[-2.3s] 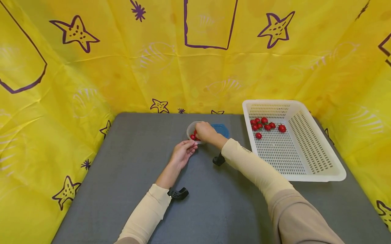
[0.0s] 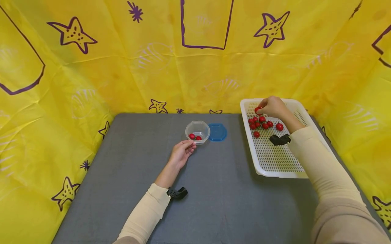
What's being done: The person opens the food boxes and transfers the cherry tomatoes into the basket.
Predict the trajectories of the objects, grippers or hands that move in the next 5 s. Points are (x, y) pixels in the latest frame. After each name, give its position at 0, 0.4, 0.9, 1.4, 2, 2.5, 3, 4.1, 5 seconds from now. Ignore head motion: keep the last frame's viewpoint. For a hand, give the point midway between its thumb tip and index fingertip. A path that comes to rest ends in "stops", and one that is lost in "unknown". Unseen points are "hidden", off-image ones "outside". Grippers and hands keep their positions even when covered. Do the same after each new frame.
red cherry tomato: (257, 110) (269, 118) (274, 127) stops
right hand: (257, 110) (269, 118) (274, 128) (274, 129) (271, 115) (250, 108) (226, 109) (196, 125) (188, 137)

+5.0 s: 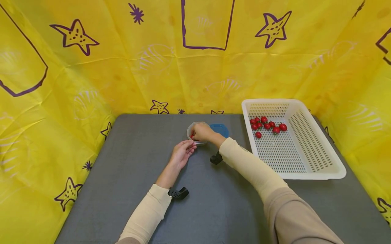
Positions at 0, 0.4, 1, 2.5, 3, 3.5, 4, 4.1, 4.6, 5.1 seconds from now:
red cherry tomato: (193, 135) (194, 134) (193, 130) (232, 108) (250, 111) (260, 120) (264, 126) (263, 127) (264, 129) (264, 132)
right hand: (190, 138) (190, 137) (189, 133) (230, 109) (247, 111) (260, 119) (263, 129) (262, 131) (262, 131) (264, 124)

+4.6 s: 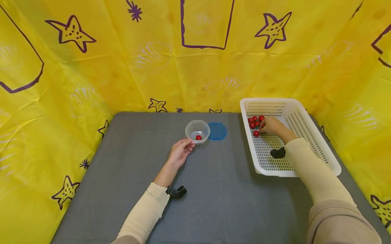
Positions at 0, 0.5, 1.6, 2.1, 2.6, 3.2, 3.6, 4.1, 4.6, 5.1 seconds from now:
red cherry tomato: (199, 137) (199, 137) (199, 137) (199, 137) (199, 137) (199, 137) (197, 136) (195, 136) (197, 126) (212, 117)
right hand: (260, 131) (262, 124) (233, 111) (215, 111) (202, 121) (193, 132) (195, 137) (193, 137) (194, 132) (209, 120)

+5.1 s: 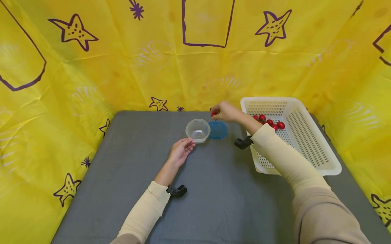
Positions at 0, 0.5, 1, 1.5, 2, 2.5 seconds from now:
red cherry tomato: (213, 115) (236, 111) (256, 118) (266, 124) hidden hidden
right hand: (210, 117) (233, 112) (254, 119) (264, 129) (267, 134) (267, 136)

